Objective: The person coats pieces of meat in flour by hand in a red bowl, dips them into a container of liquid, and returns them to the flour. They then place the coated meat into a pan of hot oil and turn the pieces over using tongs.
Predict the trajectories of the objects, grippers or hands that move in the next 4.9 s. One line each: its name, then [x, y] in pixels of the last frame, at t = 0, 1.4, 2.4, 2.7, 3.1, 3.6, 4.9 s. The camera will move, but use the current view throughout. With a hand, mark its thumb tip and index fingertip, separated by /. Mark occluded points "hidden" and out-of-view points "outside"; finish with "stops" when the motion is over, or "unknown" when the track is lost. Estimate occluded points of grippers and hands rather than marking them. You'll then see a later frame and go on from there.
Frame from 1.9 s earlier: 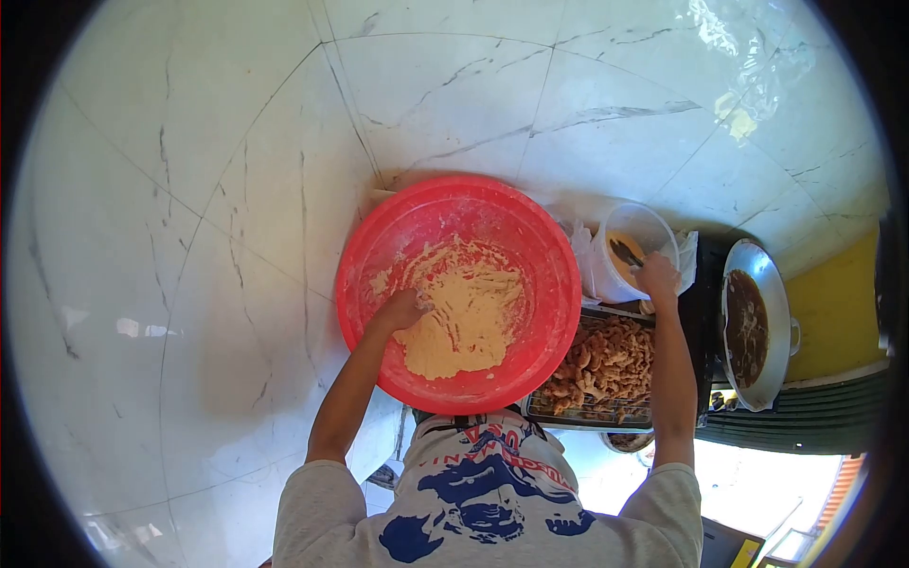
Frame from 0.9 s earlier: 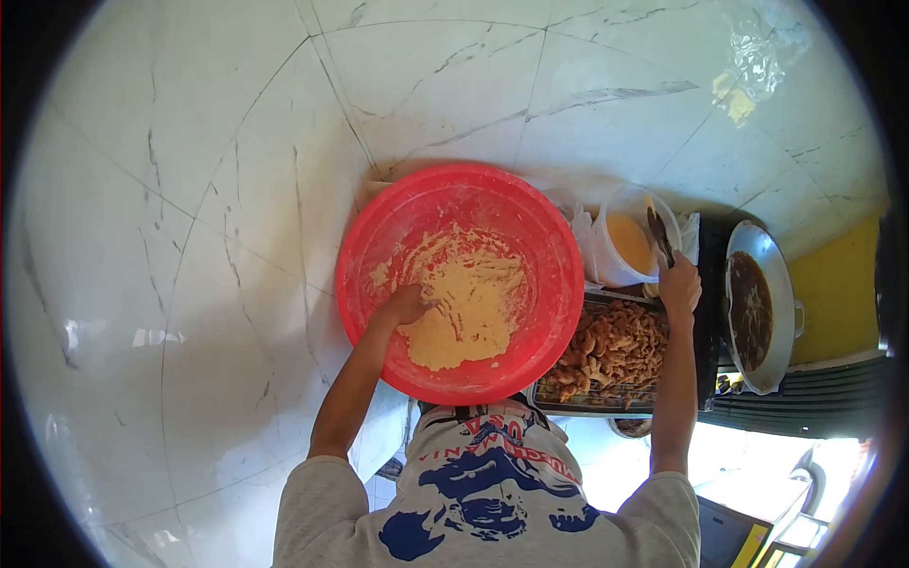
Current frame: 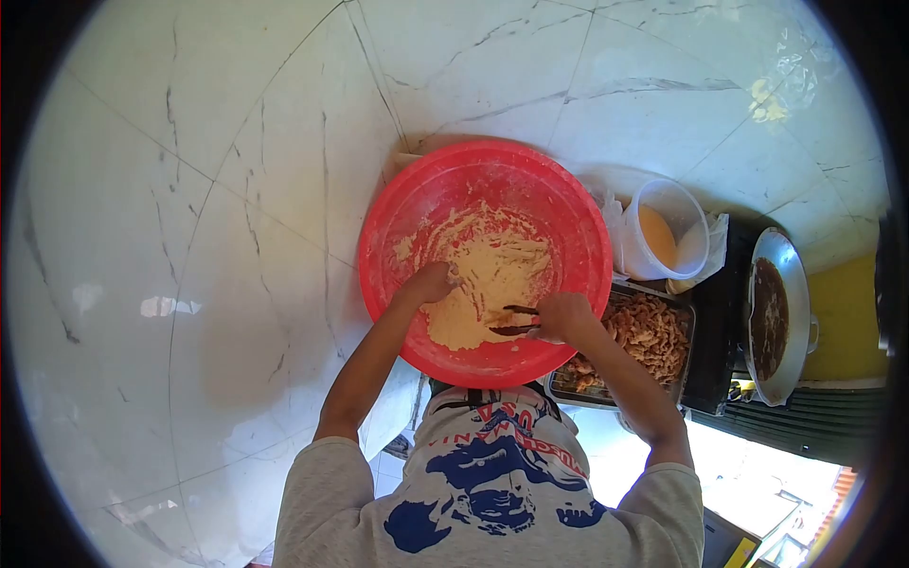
black kitchen tongs: [523, 321] [646, 230] [661, 252] stops
left hand: [461, 283]/[455, 273] [460, 277]/[456, 270] [450, 282]/[456, 277] [466, 299]/[471, 290] [491, 350]/[493, 333] stops
right hand: [532, 338]/[552, 319] [629, 221]/[640, 206] [508, 304]/[491, 280] [514, 326]/[499, 309] [517, 347]/[505, 326] [516, 339]/[505, 326] [513, 339]/[510, 324]

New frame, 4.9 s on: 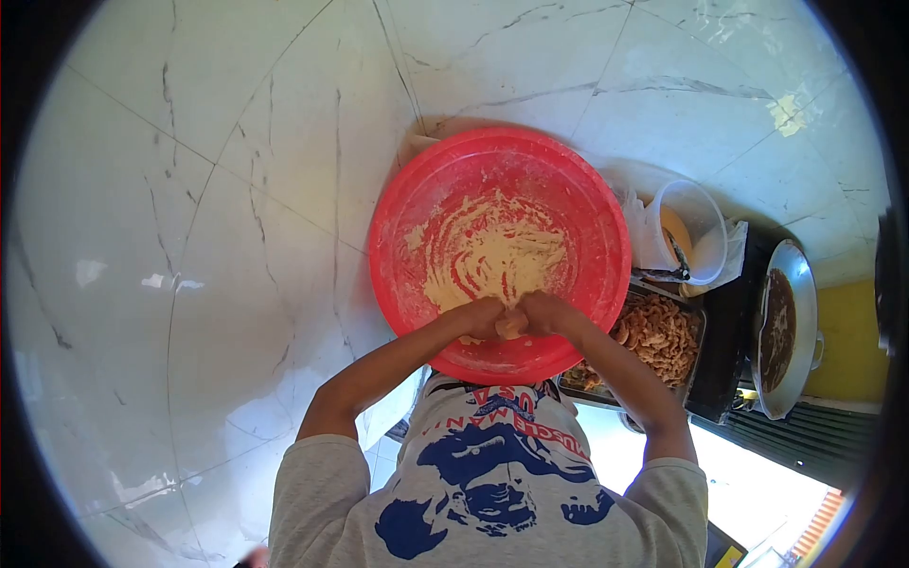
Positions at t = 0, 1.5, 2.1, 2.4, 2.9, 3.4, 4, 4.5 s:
left hand: [500, 337]/[504, 321] [493, 310]/[490, 297] [492, 332]/[503, 303] [495, 345]/[502, 333] [484, 338]/[482, 326] [499, 351]/[502, 337] [502, 328]/[501, 311] [503, 340]/[505, 334]
right hand: [524, 335]/[521, 318] [516, 319]/[513, 300] [514, 353]/[511, 333] [523, 347]/[510, 330] [525, 335]/[509, 316] [518, 349]/[518, 338] [521, 336]/[517, 312] [515, 345]/[520, 334]

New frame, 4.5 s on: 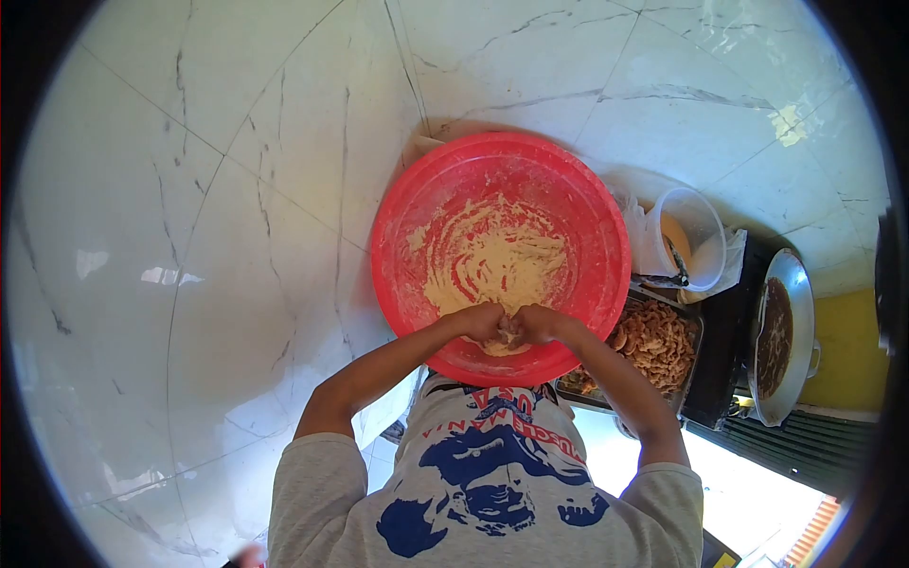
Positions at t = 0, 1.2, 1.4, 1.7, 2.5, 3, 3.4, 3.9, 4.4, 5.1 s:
left hand: [501, 343]/[503, 336] [496, 338]/[497, 323] [497, 336]/[498, 318] [501, 348]/[506, 339] [485, 344]/[483, 329] [502, 355]/[502, 340] [500, 336]/[501, 319] [497, 353]/[504, 338] [499, 340]/[501, 326] [500, 346]/[505, 340]
right hand: [513, 348]/[518, 337] [513, 333]/[517, 325] [519, 338]/[516, 317] [516, 355]/[516, 337] [523, 334]/[514, 318] [515, 348]/[514, 336] [512, 329]/[514, 321] [517, 358]/[516, 339] [514, 336]/[514, 326] [514, 355]/[516, 340]

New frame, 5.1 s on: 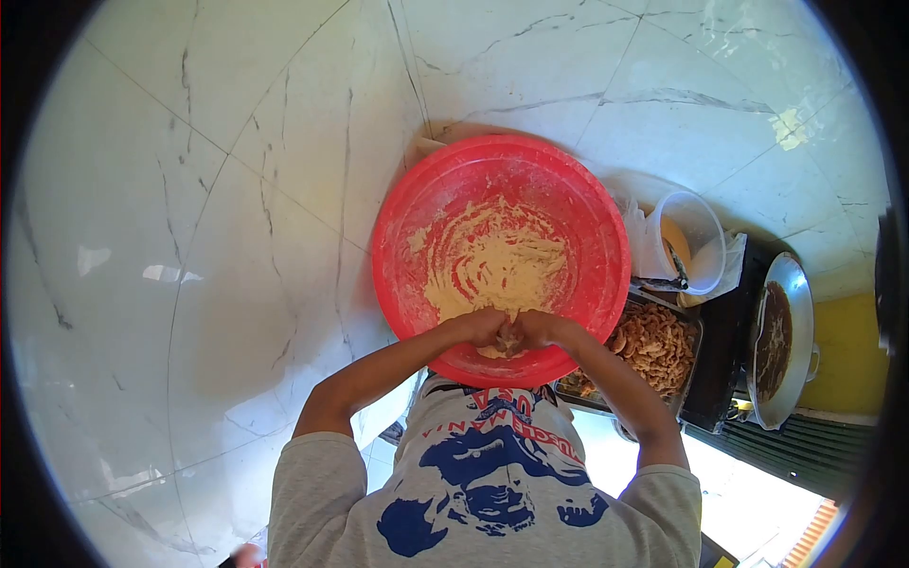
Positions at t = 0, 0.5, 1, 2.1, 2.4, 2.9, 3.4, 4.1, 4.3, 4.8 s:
left hand: [498, 348]/[503, 342] [492, 334]/[495, 315] [504, 352]/[501, 340] [500, 351]/[502, 341] [502, 346]/[499, 341] [496, 356]/[498, 337] [502, 352]/[502, 334] [503, 352]/[508, 339] stops
right hand: [513, 357]/[514, 342] [515, 336]/[511, 316] [518, 357]/[513, 340] [514, 359]/[517, 339] [514, 346]/[520, 339] [523, 353]/[519, 332] [520, 346]/[525, 334] [516, 353]/[520, 341] [515, 346]/[515, 335] [520, 353]/[524, 342]

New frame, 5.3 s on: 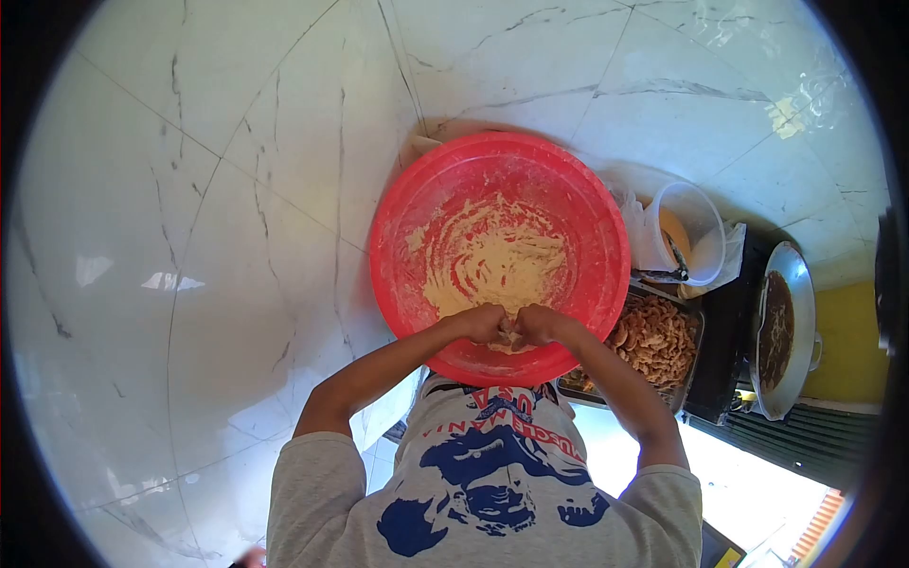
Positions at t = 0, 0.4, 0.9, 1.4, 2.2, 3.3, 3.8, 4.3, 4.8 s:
right hand: [514, 351]/[523, 338] [515, 339]/[515, 319] [519, 353]/[519, 337] [517, 344]/[515, 330] [514, 342]/[511, 329] [515, 337]/[513, 329] [516, 357]/[518, 342] stops

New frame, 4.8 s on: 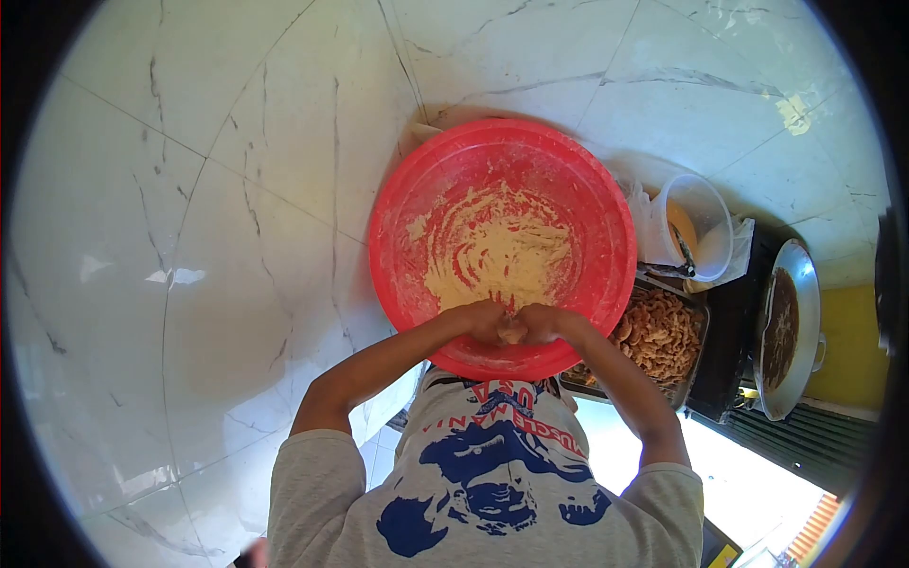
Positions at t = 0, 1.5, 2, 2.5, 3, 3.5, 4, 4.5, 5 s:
coated piece of meat: [511, 332] [506, 312] [506, 326] [507, 327] [504, 310] [507, 331] stops
left hand: [501, 345]/[502, 330] [491, 316]/[490, 302] [494, 332]/[500, 312] [498, 332]/[493, 326] [478, 321]/[479, 314] [499, 342]/[504, 328] [499, 333]/[497, 324] [494, 347]/[499, 326] [500, 338]/[500, 329]
right hand: [522, 346]/[515, 329] [521, 324]/[518, 309] [519, 342]/[514, 324] [515, 341]/[516, 325] [527, 309]/[521, 298] [516, 348]/[517, 330] [517, 336]/[522, 325] stops

